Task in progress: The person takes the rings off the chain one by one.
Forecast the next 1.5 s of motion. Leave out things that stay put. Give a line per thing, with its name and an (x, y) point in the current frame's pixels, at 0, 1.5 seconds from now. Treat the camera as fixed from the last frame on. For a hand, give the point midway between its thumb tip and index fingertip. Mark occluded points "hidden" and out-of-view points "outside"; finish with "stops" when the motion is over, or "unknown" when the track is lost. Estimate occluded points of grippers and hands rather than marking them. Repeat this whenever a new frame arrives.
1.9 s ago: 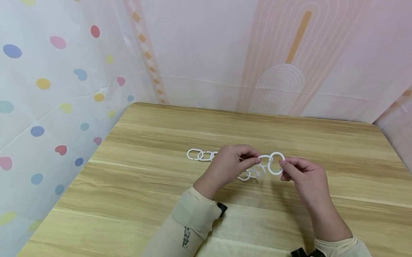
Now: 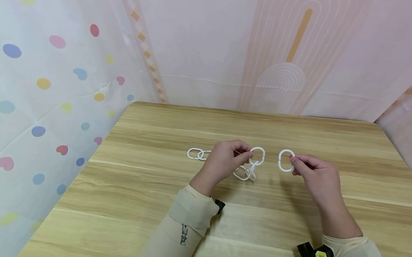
white plastic C-ring: (287, 161) (318, 165)
right hand: (279, 157) (306, 161)

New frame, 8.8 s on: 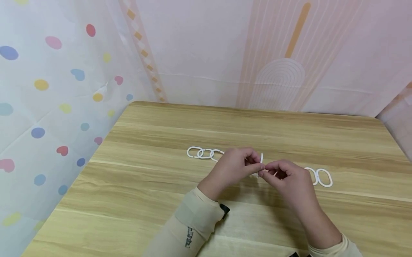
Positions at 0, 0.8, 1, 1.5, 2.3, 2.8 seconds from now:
white plastic C-ring: (261, 159) (264, 159) (266, 158) (268, 157) (269, 158) (272, 158)
right hand: (252, 171) (257, 167) (260, 165) (262, 163) stops

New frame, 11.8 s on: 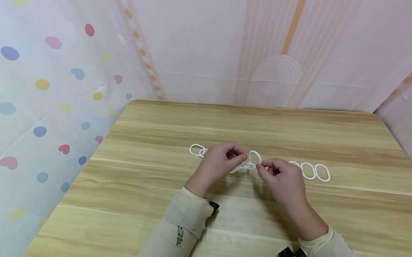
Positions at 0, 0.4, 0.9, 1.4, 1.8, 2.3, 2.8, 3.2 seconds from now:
white plastic ring chain: (237, 168) (209, 154) (239, 172) (236, 171) stops
white plastic C-ring: (255, 159) (258, 156) (259, 157) (261, 159) (261, 161) (261, 162) (260, 162) (264, 161)
right hand: (250, 166) (251, 164) (252, 163) (254, 163) (256, 164) (255, 165) (255, 165) (261, 165)

